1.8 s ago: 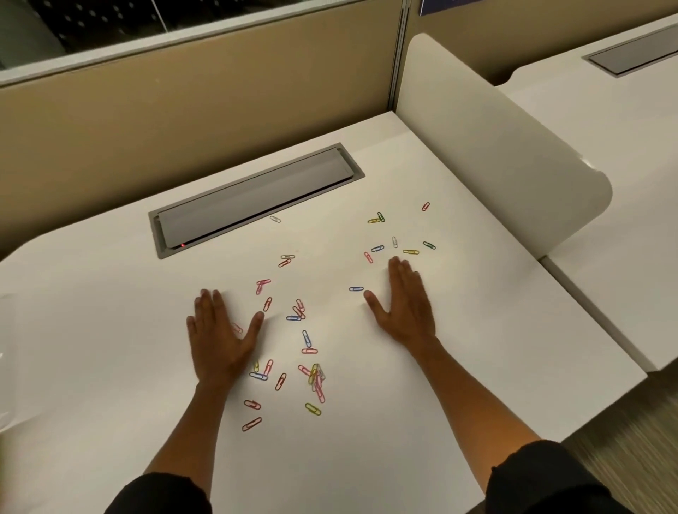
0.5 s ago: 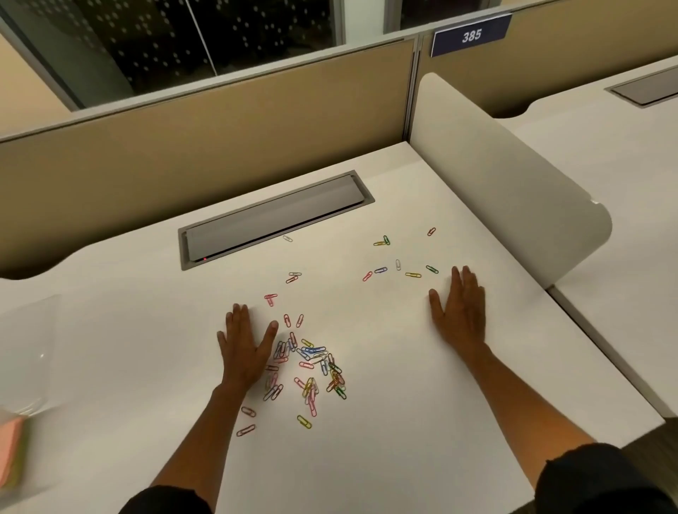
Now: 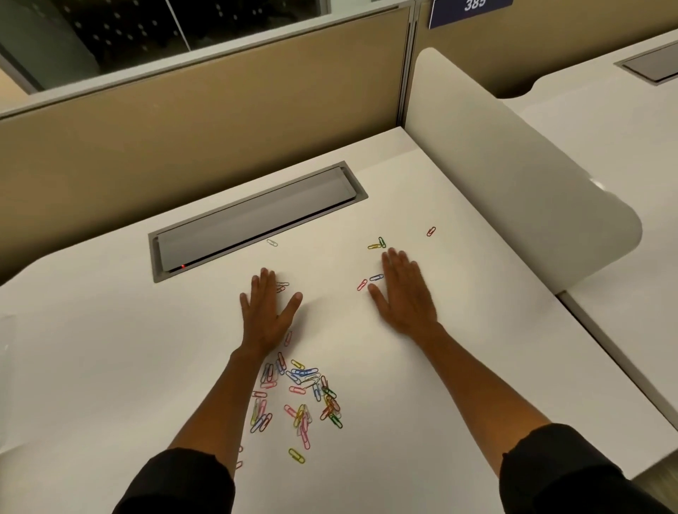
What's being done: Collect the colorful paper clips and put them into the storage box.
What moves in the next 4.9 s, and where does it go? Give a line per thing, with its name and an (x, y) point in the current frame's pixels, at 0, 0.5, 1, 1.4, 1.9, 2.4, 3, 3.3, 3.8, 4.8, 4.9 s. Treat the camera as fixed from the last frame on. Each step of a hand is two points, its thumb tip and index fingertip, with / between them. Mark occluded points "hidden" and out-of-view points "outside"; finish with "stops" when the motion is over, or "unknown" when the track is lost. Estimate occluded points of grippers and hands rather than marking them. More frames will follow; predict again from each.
pile of colorful paper clips: (299, 394) (312, 383) (294, 398) (290, 399) (296, 400) (296, 400) (296, 400) (296, 400) (284, 397) (270, 442) (269, 441)
left hand: (297, 295)/(270, 270) (309, 332)/(303, 303) (275, 382)/(282, 358) (254, 387)/(256, 357) (275, 329)/(252, 295) (302, 277)/(270, 248) (312, 287)/(295, 256) (301, 316)/(295, 287) (273, 393)/(278, 362) (190, 497)/(162, 454) (210, 496)/(187, 451)
right hand: (373, 286)/(388, 256) (314, 336)/(308, 309) (302, 394)/(287, 366) (318, 381)/(312, 344) (405, 282)/(430, 258) (392, 244)/(424, 222) (343, 273)/(352, 247) (322, 313)/(323, 284) (284, 402)/(282, 363) (313, 456)/(323, 410) (303, 459)/(316, 414)

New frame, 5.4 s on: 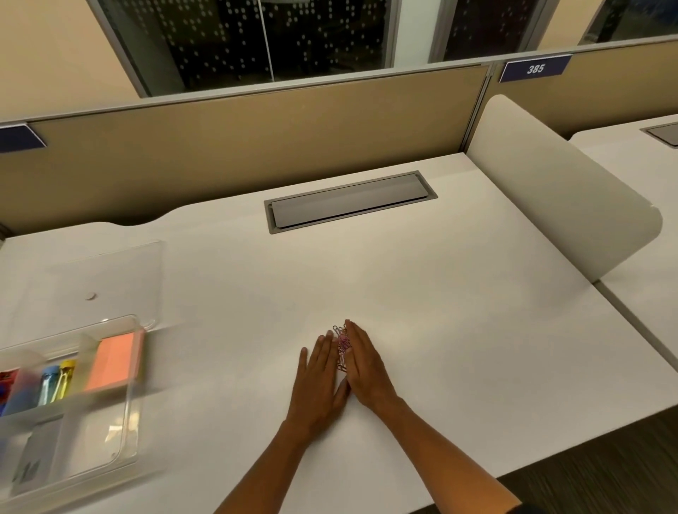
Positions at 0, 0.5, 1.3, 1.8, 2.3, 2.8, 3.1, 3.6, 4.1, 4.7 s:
left hand: (346, 374)/(334, 340) (334, 379)/(313, 327) (349, 384)/(322, 336) (344, 358)/(325, 335) (334, 372)/(317, 343) (351, 359)/(331, 322) (346, 354)/(347, 332) (330, 351)/(330, 342) (338, 361)/(336, 338) (324, 359)/(329, 356)
right hand: (350, 348)/(348, 323) (379, 403)/(386, 326) (339, 364)/(351, 316) (347, 366)/(363, 313) (370, 362)/(373, 337) (363, 349)/(365, 312) (358, 357)/(351, 319) (355, 341)/(350, 340) (348, 353)/(337, 330) (350, 356)/(344, 359)

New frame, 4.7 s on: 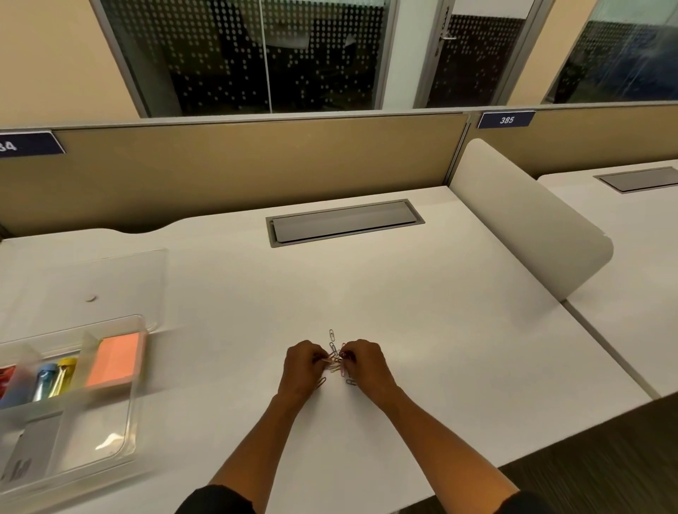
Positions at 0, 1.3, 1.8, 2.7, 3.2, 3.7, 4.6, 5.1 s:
bunch of colorful paper clips: hidden (251, 361) (126, 404) (104, 436) stops
left hand: (323, 362)/(328, 359) (244, 360)/(239, 355) (101, 411)/(96, 403) (77, 414)/(80, 407) (183, 371)/(189, 363) (311, 388)/(304, 361) (327, 382)/(325, 345) (325, 364)/(330, 369)
right hand: (348, 359)/(342, 363) (257, 356)/(248, 356) (127, 395)/(114, 400) (111, 391)/(86, 387) (237, 345)/(221, 334) (350, 361)/(351, 338) (346, 383)/(348, 346) (344, 368)/(341, 369)

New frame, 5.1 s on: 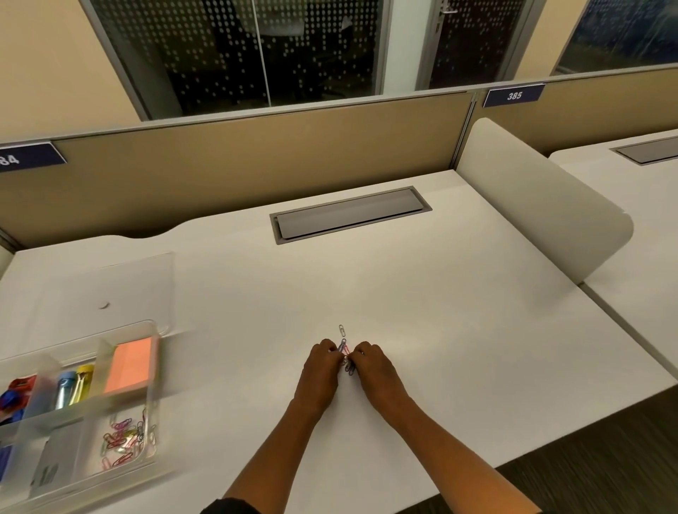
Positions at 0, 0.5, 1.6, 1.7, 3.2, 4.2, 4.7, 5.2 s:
pile of colorful paper clips: (345, 357) (344, 360) (325, 374) (325, 374) hidden (340, 349) (340, 353) (337, 356)
bunch of colorful paper clips: hidden hidden (135, 408) (127, 428) (124, 436) stops
left hand: (337, 360)/(342, 365) (329, 363)/(336, 360) (113, 403)/(104, 394) (101, 414)/(92, 407) (282, 380)/(277, 362) (328, 361)/(331, 365) (350, 371)/(332, 342) (331, 356)/(328, 362)
right hand: (355, 364)/(352, 364) (357, 357)/(353, 351) (123, 406)/(128, 394) (110, 416)/(112, 405) (316, 360)/(312, 343) (353, 352)/(346, 335) (346, 363)/(339, 327) (335, 357)/(341, 358)

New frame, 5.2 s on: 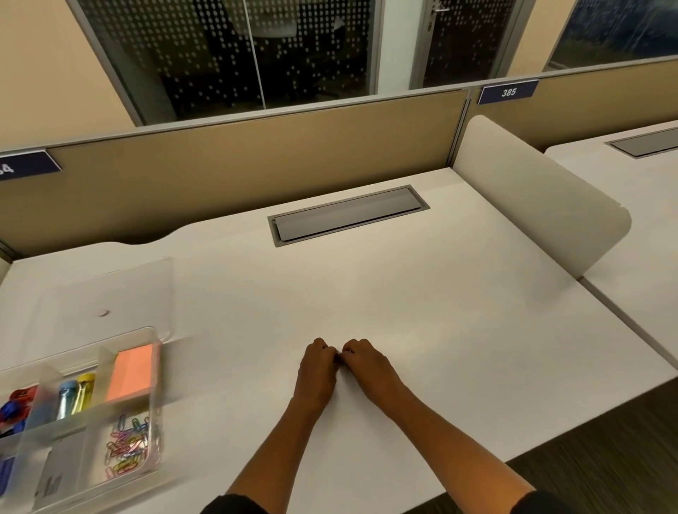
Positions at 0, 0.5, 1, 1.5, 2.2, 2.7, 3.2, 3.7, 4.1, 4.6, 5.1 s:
small bunch of paper clips: hidden hidden (317, 344) (188, 379) (100, 442) (125, 445) stops
left hand: (334, 358)/(331, 364) (327, 371)/(328, 378) (301, 363)/(301, 362) (178, 389)/(176, 385) (93, 456)/(85, 451) (104, 433)/(104, 429) (212, 389)/(215, 385) (297, 386)/(303, 374) (325, 383)/(337, 360) (330, 373)/(328, 374) (322, 376)/(328, 376)
right hand: (338, 359)/(343, 360) (351, 359)/(347, 363) (315, 349)/(316, 342) (191, 386)/(190, 379) (104, 435)/(103, 425) (132, 408)/(125, 409) (254, 359)/(247, 348) (343, 365)/(338, 347) (347, 378)/(335, 368) (354, 373)/(350, 372) (360, 368)/(353, 362)

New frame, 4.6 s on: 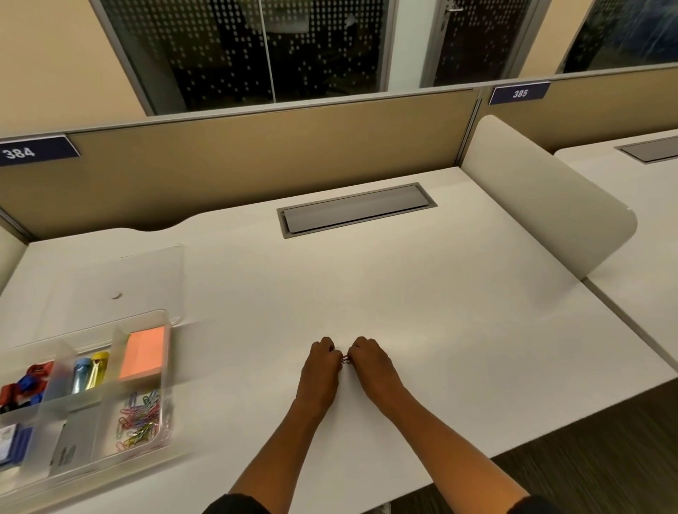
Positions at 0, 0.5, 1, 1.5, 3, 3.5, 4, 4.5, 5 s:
pile of colorful paper clips: (345, 358) (347, 356) (351, 352) (351, 352) (344, 332) (215, 360) (123, 405) (119, 431) (119, 431)
blue paper clip: hidden hidden hidden (358, 355) (374, 399) stops
left hand: (335, 360)/(333, 361) (327, 363)/(333, 364) (332, 352)/(345, 339) (348, 359)/(339, 349) (301, 359)/(296, 356) (209, 360)/(209, 352) (123, 407)/(122, 399) (115, 399)/(121, 393) (224, 371)/(230, 366)
right hand: (359, 361)/(354, 361) (365, 357)/(357, 351) (368, 343)/(358, 338) (358, 357)/(352, 336) (346, 337)/(344, 332) (229, 356)/(227, 349) (150, 393)/(135, 388) (166, 388)/(156, 385) (266, 372)/(262, 368)

